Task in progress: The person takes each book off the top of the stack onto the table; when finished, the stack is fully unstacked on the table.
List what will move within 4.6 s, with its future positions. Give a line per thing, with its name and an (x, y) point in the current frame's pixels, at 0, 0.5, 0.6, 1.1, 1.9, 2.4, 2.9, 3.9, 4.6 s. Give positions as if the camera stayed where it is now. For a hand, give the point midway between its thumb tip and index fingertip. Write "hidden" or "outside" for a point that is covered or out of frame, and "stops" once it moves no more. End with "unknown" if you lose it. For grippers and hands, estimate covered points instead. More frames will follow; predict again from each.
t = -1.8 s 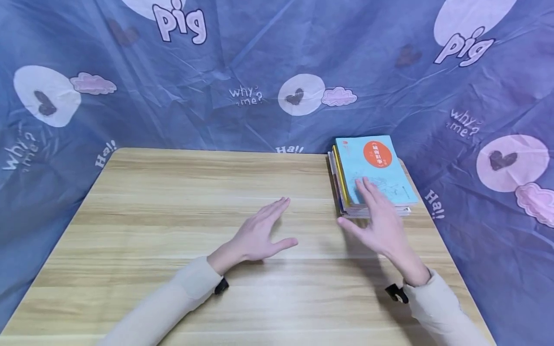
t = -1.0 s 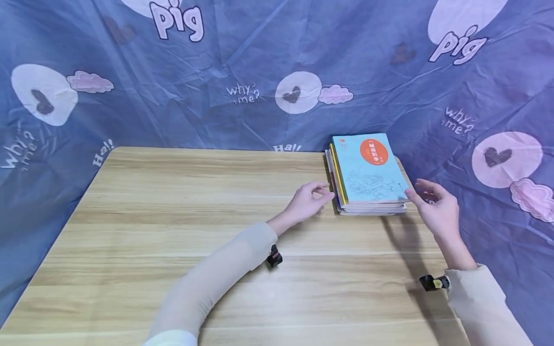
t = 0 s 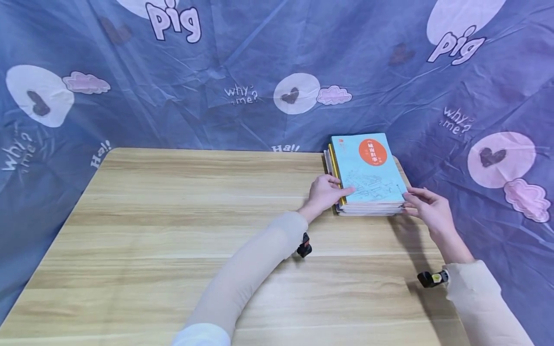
light blue book with orange circle: (369, 167) (365, 170) (363, 170) (353, 176) (318, 174) (302, 181) stops
left hand: (355, 186) (347, 186) (345, 186) (332, 189) (297, 190) (284, 195) (286, 194) (317, 188) (347, 183)

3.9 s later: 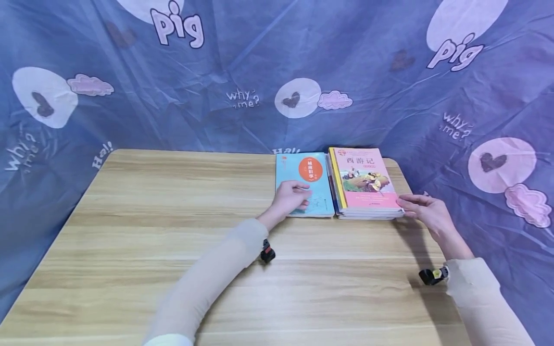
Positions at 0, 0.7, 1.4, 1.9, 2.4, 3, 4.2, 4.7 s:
pink illustrated book: (365, 178) (365, 178) (367, 181) (362, 184) (356, 187) (329, 178) (254, 171) (249, 174)
left hand: (318, 191) (348, 187) (349, 188) (346, 191) (338, 193) (310, 187) (235, 180) (230, 182)

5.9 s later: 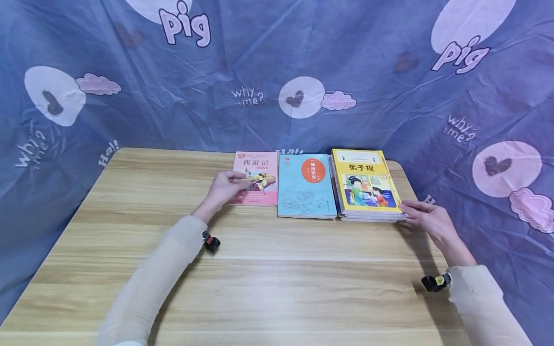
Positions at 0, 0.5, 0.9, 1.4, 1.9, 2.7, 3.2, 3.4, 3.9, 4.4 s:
yellow book with mother and child picture: (365, 180) (365, 180) (365, 180) (365, 180) (365, 179) (358, 185) (346, 185) (341, 183) (322, 173) (290, 165)
left hand: (252, 181) (299, 185) (328, 190) (348, 192) (351, 194) (342, 196) (329, 195) (324, 194) (303, 185) (268, 180)

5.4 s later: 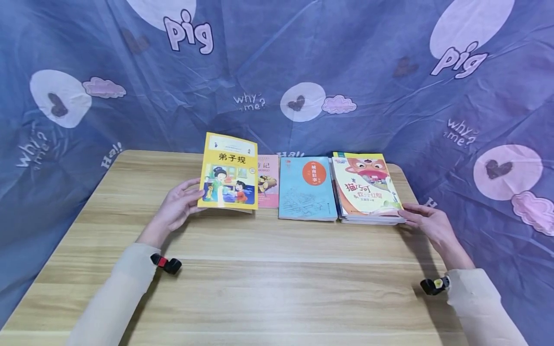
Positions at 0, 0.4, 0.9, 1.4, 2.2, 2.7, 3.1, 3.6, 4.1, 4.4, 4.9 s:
yellow book with mother and child picture: (229, 170) (211, 172) (204, 172) (206, 175) stops
white book with orange cartoon cat: (366, 184) (366, 184) (366, 184) (366, 184) (366, 184) (366, 184) (366, 184) (366, 184) (366, 184) (366, 184) (357, 176)
left hand: (206, 186) (186, 185) (180, 183) (184, 185) (172, 184) (227, 187) (283, 196) (327, 201) (343, 196) (346, 196) (351, 199)

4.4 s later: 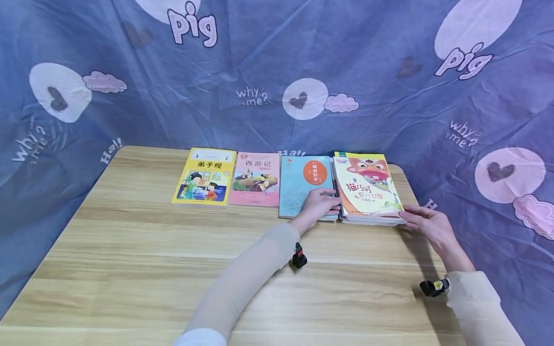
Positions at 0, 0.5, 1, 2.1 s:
white book with orange cartoon cat: (368, 184) (367, 183) (361, 184) (334, 183)
left hand: (347, 196) (352, 200) (346, 196) (313, 194)

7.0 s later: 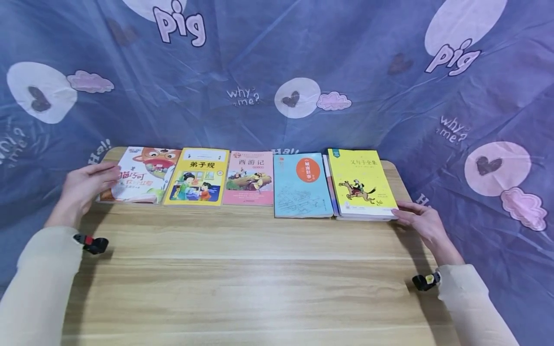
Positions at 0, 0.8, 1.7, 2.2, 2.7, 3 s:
left hand: (120, 169) (248, 177) (330, 190) (343, 192) (349, 193) (352, 195)

